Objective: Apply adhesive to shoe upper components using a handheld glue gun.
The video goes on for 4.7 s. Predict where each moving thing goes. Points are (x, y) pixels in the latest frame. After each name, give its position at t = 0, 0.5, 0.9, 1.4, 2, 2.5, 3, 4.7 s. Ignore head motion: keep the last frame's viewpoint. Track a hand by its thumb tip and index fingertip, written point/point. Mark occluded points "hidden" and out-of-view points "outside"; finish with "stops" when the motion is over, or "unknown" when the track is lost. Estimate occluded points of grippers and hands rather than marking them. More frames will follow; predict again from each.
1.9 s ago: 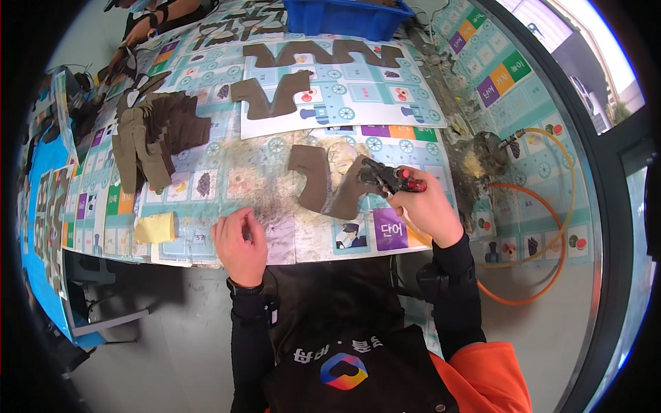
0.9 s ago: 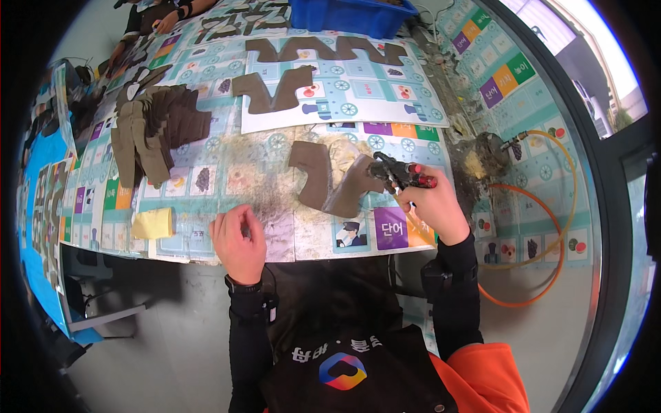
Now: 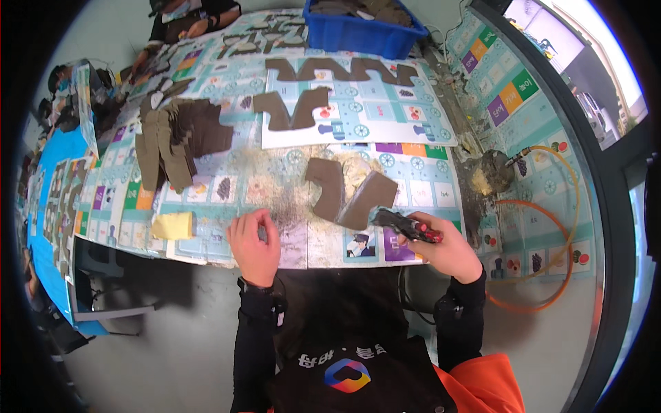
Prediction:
black and red glue spray gun: (405, 225) (430, 208) (429, 209) (430, 210) (433, 207) (434, 205) (429, 204) (367, 154)
brown V-shaped shoe upper piece: (345, 202) (355, 207) (372, 79) (346, 117) stops
brown V-shaped shoe upper piece: hidden hidden hidden hidden hidden (167, 142) (219, 171) (345, 208)
left hand: (266, 219)/(265, 214) (329, 197)/(322, 195) (336, 81)/(330, 88) (320, 119)/(319, 120) (163, 152)/(156, 133) (169, 168)/(160, 149) (207, 155)/(203, 154) (269, 221)/(271, 213)
right hand: (406, 241)/(406, 225) (429, 227)/(443, 205) (424, 228)/(440, 205) (423, 229)/(441, 205) (432, 226)/(445, 202) (434, 223)/(445, 202) (426, 221)/(442, 202) (381, 171)/(380, 167)

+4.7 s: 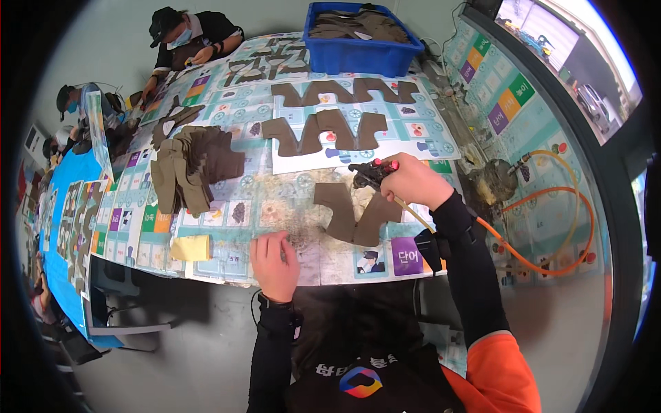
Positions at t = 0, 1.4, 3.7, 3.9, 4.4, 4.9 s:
black and red glue spray gun: (372, 172) (372, 183) (385, 234) (388, 229) (399, 214) (408, 202)
right hand: (386, 188)/(386, 184) (388, 196)/(387, 194) (402, 245)/(393, 232) (401, 244)/(396, 232) (408, 231)/(402, 220) (416, 222)/(416, 217)

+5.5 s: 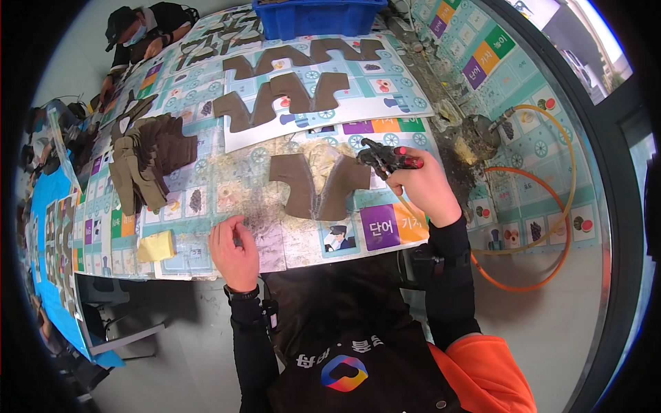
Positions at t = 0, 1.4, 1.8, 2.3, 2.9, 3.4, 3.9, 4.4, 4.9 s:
black and red glue spray gun: (386, 159) (425, 186) (417, 185) (415, 180) (423, 179) (425, 176) (430, 175) stops
brown V-shaped shoe upper piece: (313, 99) (313, 99) (313, 99) (313, 99) (316, 100) (247, 143) (89, 268) (107, 277) (107, 268)
brown V-shaped shoe upper piece: (317, 200) (372, 105) (368, 100) (368, 100) (378, 98) (337, 118) (82, 204) (100, 232) (105, 221)
printed board with rows of brown pieces: (321, 86) (321, 86) (321, 86) (309, 82) (312, 79) (248, 91) (84, 232) (102, 268) (104, 260)
left hand: (240, 225)/(240, 219) (323, 103)/(328, 106) (285, 90)/(268, 102) (225, 125)/(220, 131) (241, 122)/(245, 119) (168, 213)/(164, 198) (121, 346)/(116, 341) (139, 339)/(136, 338) (128, 332)/(126, 328)
right hand: (395, 175)/(390, 167) (404, 204)/(420, 181) (412, 205)/(431, 181) (410, 201)/(428, 176) (424, 194)/(435, 175) (427, 192)/(438, 174) (431, 190)/(441, 170) stops

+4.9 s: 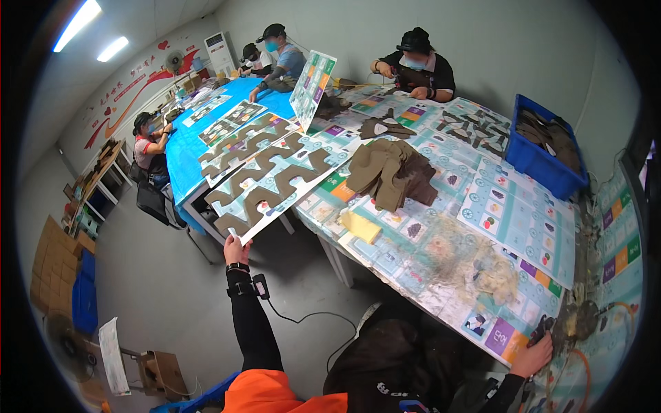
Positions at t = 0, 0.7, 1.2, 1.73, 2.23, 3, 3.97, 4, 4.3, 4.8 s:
black and red glue spray gun: (540, 330) (540, 332) (540, 333) (540, 334) (542, 339) (541, 352) (533, 332) (532, 331) stops
brown V-shaped shoe upper piece: (279, 190) (281, 189) (281, 187) (283, 185) (307, 177) stops
empty printed picture board: (312, 90) (312, 90) (312, 90) (312, 90) (312, 90) (311, 86) outside outside (566, 150) (535, 217)
left hand: (235, 235)/(235, 231) (234, 248)/(245, 247) (241, 243)/(239, 233) (241, 241)/(240, 229) (303, 131)/(306, 127) (302, 111)/(297, 108) (270, 32)/(265, 19) (281, 30)/(275, 16) (440, 107)/(443, 85) (458, 184)/(465, 174)
right hand: (533, 343)/(548, 331) (533, 344)/(548, 332) (533, 344)/(548, 333) (534, 345)/(548, 334) (536, 352)/(550, 339) (532, 364)/(546, 351) (521, 346)/(540, 336) (521, 345)/(540, 335) (521, 341)/(540, 332) (520, 339)/(538, 331)

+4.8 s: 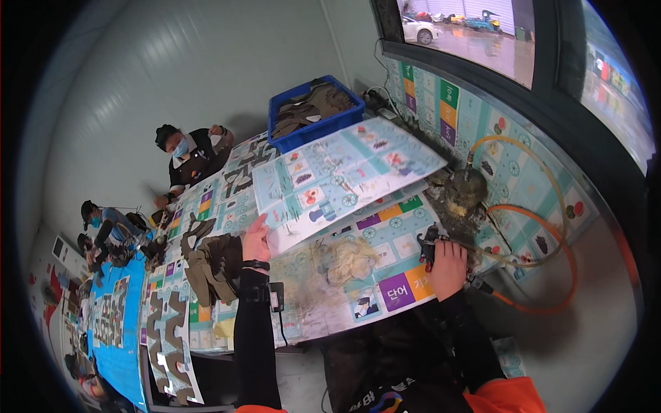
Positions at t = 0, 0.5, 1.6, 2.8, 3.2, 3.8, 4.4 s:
black and red glue spray gun: (429, 247) (434, 246) (449, 234) (460, 232) (468, 232) (457, 239) (448, 240)
brown V-shaped shoe upper piece: (171, 330) (171, 330) (171, 330) (156, 334) (147, 322) (133, 322) (133, 322)
brown V-shaped shoe upper piece: (180, 306) (180, 306) (180, 306) (160, 305) (152, 298) (136, 298) (136, 298)
printed board with rows of brown pieces: (167, 336) (167, 336) (167, 336) (154, 333) (146, 322) (137, 322) (137, 322)
left hand: (266, 226)/(265, 213) (278, 229)/(278, 219) (204, 409)/(214, 405) (178, 389)/(168, 383) (156, 366)/(158, 372) (190, 352)/(184, 350) (281, 318)/(281, 311)
right hand: (433, 262)/(439, 241) (436, 262)/(443, 241) (453, 248)/(453, 229) (460, 250)/(458, 229) (466, 248)/(467, 228) (460, 255)/(459, 233) (451, 257)/(452, 235)

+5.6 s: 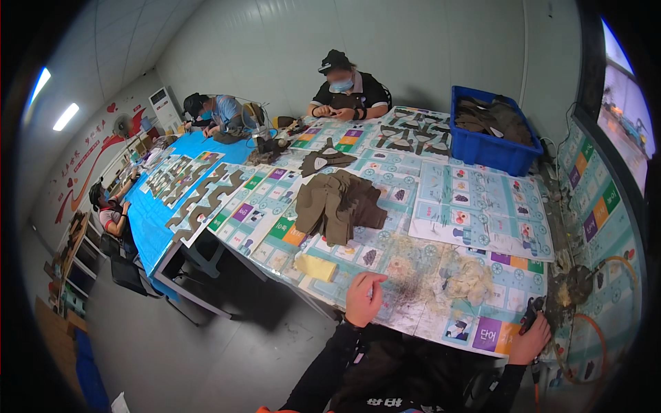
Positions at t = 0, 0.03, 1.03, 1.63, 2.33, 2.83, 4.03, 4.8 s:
black and red glue spray gun: (531, 314) (531, 314) (535, 314) (533, 314) (535, 328) stops
left hand: (375, 282)/(382, 278) (375, 282)/(382, 278) (368, 288)/(372, 279) (356, 293)/(360, 286) (395, 319)/(397, 320) (392, 335)/(396, 335) (408, 354)/(413, 353) (420, 364)/(423, 364)
right hand: (525, 329)/(540, 312) (526, 329)/(540, 312) (529, 327)/(544, 311) (524, 330)/(536, 319) outside outside outside outside

